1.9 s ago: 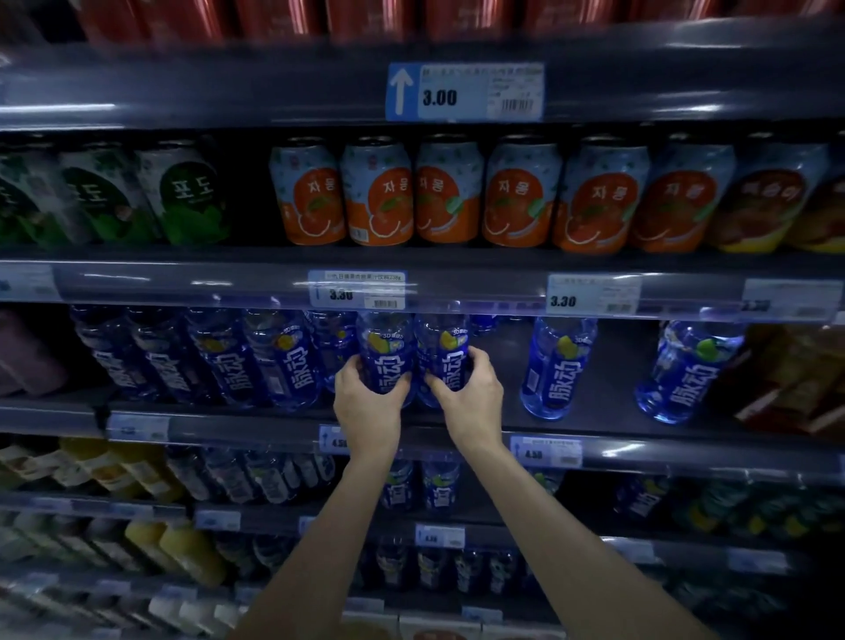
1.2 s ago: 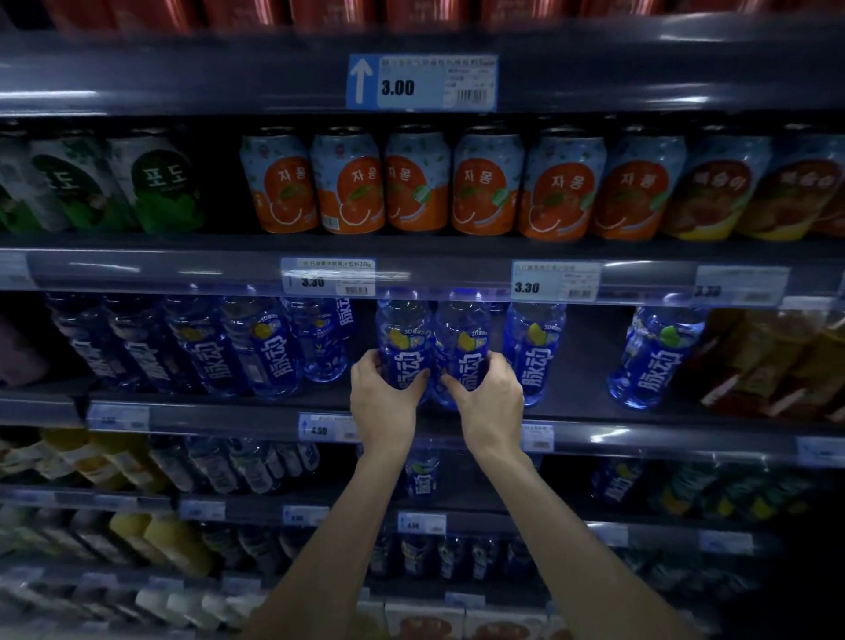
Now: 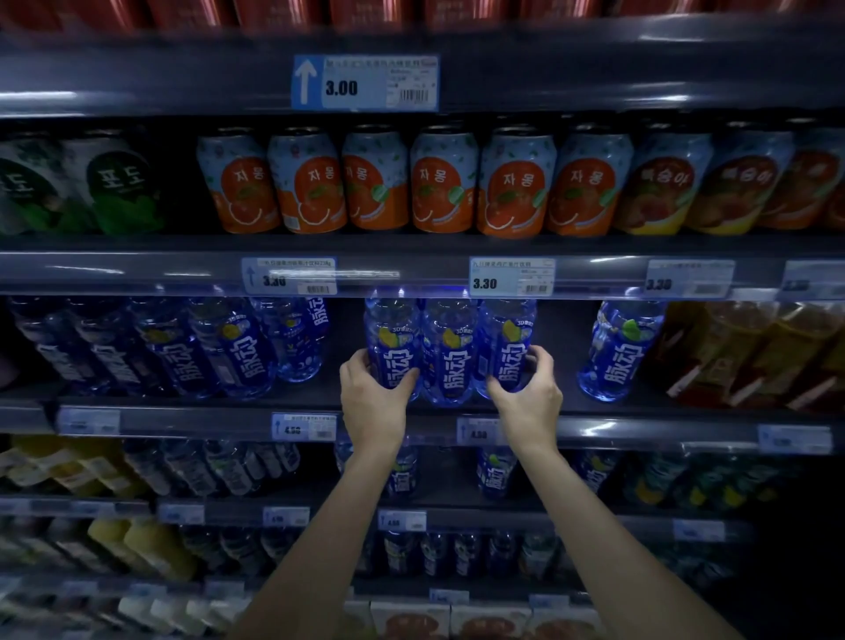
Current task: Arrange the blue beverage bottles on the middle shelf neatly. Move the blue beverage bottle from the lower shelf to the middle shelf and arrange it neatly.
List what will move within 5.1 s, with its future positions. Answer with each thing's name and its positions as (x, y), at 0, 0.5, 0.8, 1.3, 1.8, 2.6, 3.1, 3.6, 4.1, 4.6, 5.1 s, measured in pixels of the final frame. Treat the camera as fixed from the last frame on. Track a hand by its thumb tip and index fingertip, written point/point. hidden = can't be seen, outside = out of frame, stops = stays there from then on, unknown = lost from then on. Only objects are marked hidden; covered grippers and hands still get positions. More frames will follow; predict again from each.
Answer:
blue bottle with green lime label: (621, 348) (621, 348) (621, 348) (622, 343) (620, 337) (623, 349) (589, 373) (458, 499) (453, 452) (456, 446) (451, 455)
left hand: (414, 364)/(368, 349) (415, 366)/(368, 351) (425, 378)/(367, 360) (524, 426)/(480, 399) (569, 432)/(523, 399) (553, 435)/(519, 399) (465, 474)/(437, 441) (402, 514)/(381, 487) (371, 493)/(341, 471) (368, 479)/(341, 462) (366, 476)/(341, 458)
right hand: (486, 375)/(523, 347) (482, 379)/(522, 358) (495, 385)/(531, 359) (584, 378)/(615, 363) (591, 353)/(647, 340) (595, 376)/(636, 352) (554, 413)/(597, 388) (431, 538)/(460, 505) (430, 476)/(457, 458) (431, 471)/(458, 453) (428, 491)/(449, 476)

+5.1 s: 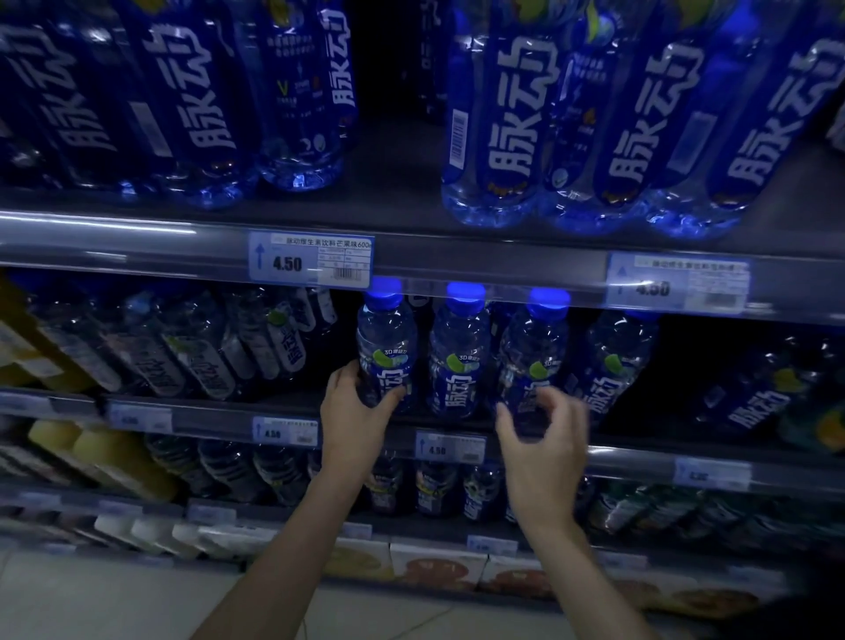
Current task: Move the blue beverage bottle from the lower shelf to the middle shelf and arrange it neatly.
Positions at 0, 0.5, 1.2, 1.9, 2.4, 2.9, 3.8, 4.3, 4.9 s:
blue bottle with green lime label: (387, 347) (400, 349) (400, 348) (400, 349) (409, 357) stops
blue bottle with yellow fruit label: (755, 396) (755, 396) (755, 396) (755, 396) (755, 396) (755, 396) (766, 382) (758, 380) outside
left hand: (400, 381)/(364, 356) (411, 387)/(380, 361) (411, 386)/(379, 363) (407, 394)/(364, 377) (531, 461)/(507, 416) (521, 455)/(494, 417) (708, 487)/(664, 423) (695, 473)/(657, 430) (725, 461)/(688, 413)
right hand: (500, 405)/(533, 386) (460, 395)/(485, 383) (502, 387)/(547, 365) (576, 381)/(633, 372) (575, 386)/(624, 368) (563, 395)/(609, 370) (726, 399)/(794, 393) (718, 394)/(758, 385) (781, 461)/outside

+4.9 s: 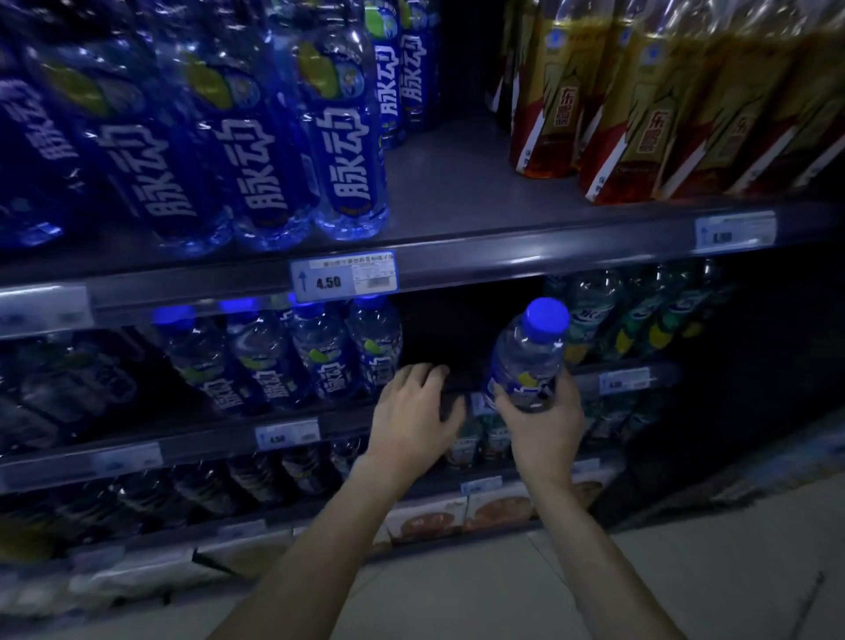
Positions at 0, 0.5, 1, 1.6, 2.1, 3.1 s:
blue bottle with yellow fruit label: (528, 359) (545, 260) (499, 126) (457, 107) (432, 112) (433, 118)
left hand: (461, 395)/(444, 363) (418, 333)/(390, 267) (420, 298)/(389, 235) (411, 286)/(384, 237) (405, 282)/(381, 234) (384, 267)/(356, 208)
right hand: (496, 385)/(534, 358) (493, 307)/(542, 286) (462, 181)/(506, 159) (420, 131)/(463, 110) (400, 152)/(439, 132) (421, 175)/(475, 142)

